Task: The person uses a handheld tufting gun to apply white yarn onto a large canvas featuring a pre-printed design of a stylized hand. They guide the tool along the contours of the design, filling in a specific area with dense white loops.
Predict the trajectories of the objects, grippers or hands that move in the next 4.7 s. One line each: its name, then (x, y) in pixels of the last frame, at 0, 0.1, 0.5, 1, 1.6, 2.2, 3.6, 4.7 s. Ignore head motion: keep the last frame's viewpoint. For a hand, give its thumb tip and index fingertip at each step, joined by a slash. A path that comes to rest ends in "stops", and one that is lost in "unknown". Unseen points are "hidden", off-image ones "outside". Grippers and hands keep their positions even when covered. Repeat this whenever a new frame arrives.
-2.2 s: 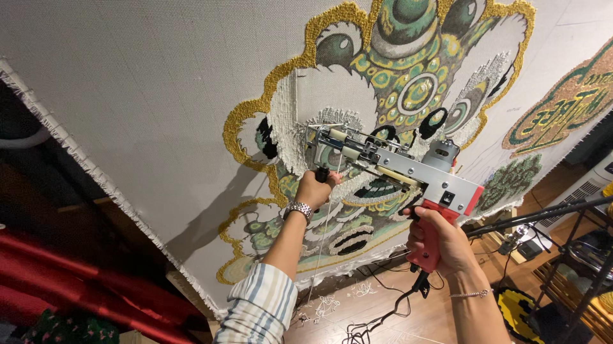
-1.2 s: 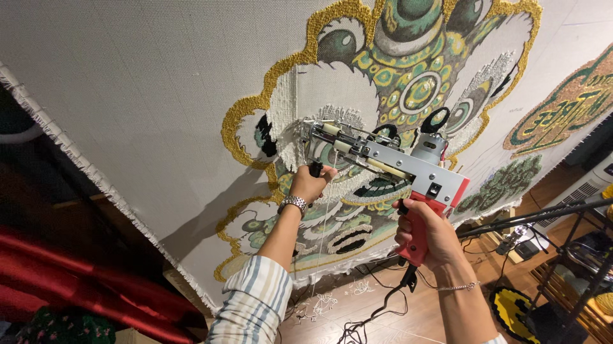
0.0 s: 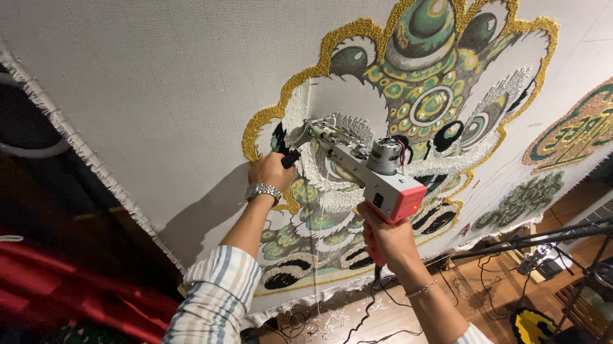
red and silver tufting gun: (375, 179) (376, 178) (376, 178) (377, 172) (385, 157) (389, 143) (452, 168) (414, 186)
left hand: (292, 169)/(285, 163) (291, 169)/(285, 164) (289, 166)/(285, 165) (287, 159)/(284, 158) (290, 144)/(286, 142) (288, 133)/(285, 135) (372, 167)/(373, 171) (351, 190)/(351, 194)
right hand: (361, 209)/(365, 215) (361, 210)/(366, 217) (361, 209)/(365, 219) (361, 204)/(366, 209) (368, 190)/(372, 197) (372, 178)/(374, 181) (463, 217)/(440, 202) (422, 223)/(402, 216)

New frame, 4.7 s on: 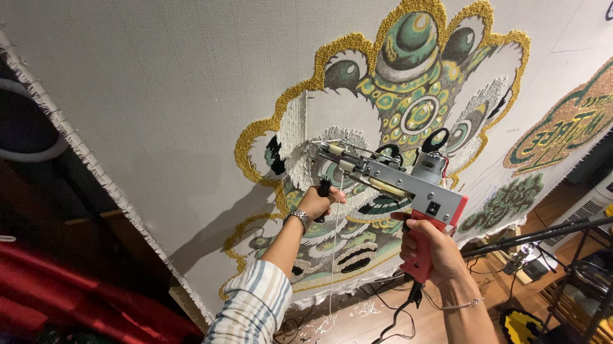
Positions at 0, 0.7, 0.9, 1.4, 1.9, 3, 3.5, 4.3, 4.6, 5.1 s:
red and silver tufting gun: (402, 187) (398, 183) (391, 179) (373, 180) (374, 175) (384, 154) (386, 145) (392, 133) (397, 136) (434, 150)
left hand: (342, 193)/(342, 197) (337, 194)/(338, 198) (333, 189)/(331, 191) (309, 171)/(300, 183) (304, 165)/(299, 175) (304, 150)/(298, 153) (304, 143)/(298, 150) (305, 133)/(299, 138) (312, 134)/(305, 142) (362, 151)/(363, 147)
right hand: (411, 222)/(392, 217) (405, 219)/(389, 213) (393, 217)/(382, 211) (365, 213)/(365, 215) (365, 209)/(364, 211) (373, 190)/(372, 192) (373, 182)/(375, 184) (380, 172)/(382, 174) (388, 178)/(379, 175) (443, 201)/(421, 187)

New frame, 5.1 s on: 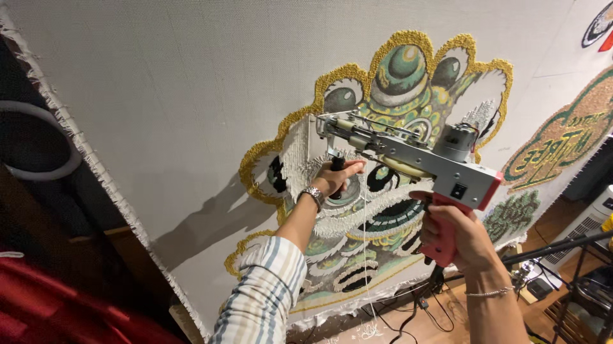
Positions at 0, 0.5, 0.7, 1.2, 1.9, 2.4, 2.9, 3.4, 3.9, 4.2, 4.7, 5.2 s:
red and silver tufting gun: (424, 164) (421, 203) (417, 210) (416, 215) (406, 210) (406, 206) (399, 201) (367, 202) (366, 200) (367, 197) (365, 191) (366, 186)
left hand: (359, 167)/(360, 164) (360, 200)/(362, 202) (354, 208)/(356, 209) (349, 212)/(352, 214) (342, 217)/(342, 220) (341, 218)/(341, 222) (336, 212)/(337, 214) (305, 198)/(298, 203) (290, 189)/(285, 188) (288, 185)/(284, 185) (287, 180)/(281, 179) (286, 175)/(281, 176)
right hand: (433, 209)/(413, 196) (430, 245)/(411, 231) (425, 250)/(406, 239) (423, 252)/(403, 242) (413, 245)/(394, 238) (411, 241)/(393, 235) (402, 235)/(390, 231) (361, 234)/(359, 228) (356, 231)/(356, 234) (356, 228)/(354, 227) (355, 222)/(354, 224) (356, 217)/(355, 220)

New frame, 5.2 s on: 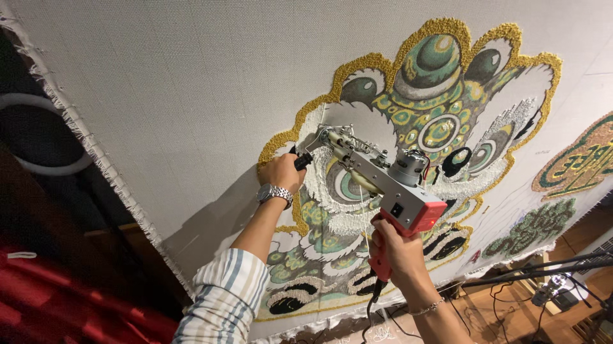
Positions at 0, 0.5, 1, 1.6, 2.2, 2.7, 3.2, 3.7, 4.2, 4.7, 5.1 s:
red and silver tufting gun: (390, 187) (396, 180) (400, 171) (407, 161) (414, 160) (462, 171) (448, 213) (434, 212) (425, 206) (391, 195) (393, 197)
left hand: (303, 170)/(298, 171) (306, 163)/(300, 162) (308, 157)/(301, 154) (310, 150)/(304, 150) (317, 150)/(311, 153) (384, 169)/(390, 168) (374, 205)/(377, 202) (361, 212)/(364, 214) (358, 208)/(360, 211) (330, 192)/(320, 196) (312, 186)/(307, 184)
right hand: (378, 221)/(376, 223) (386, 214)/(379, 215) (390, 206)/(386, 210) (396, 199)/(392, 203) (404, 200)/(396, 197) (469, 227)/(445, 206) (454, 261)/(430, 246) (438, 258)/(416, 246) (430, 247)/(412, 238) (388, 233)/(384, 227) (382, 233)/(382, 234)

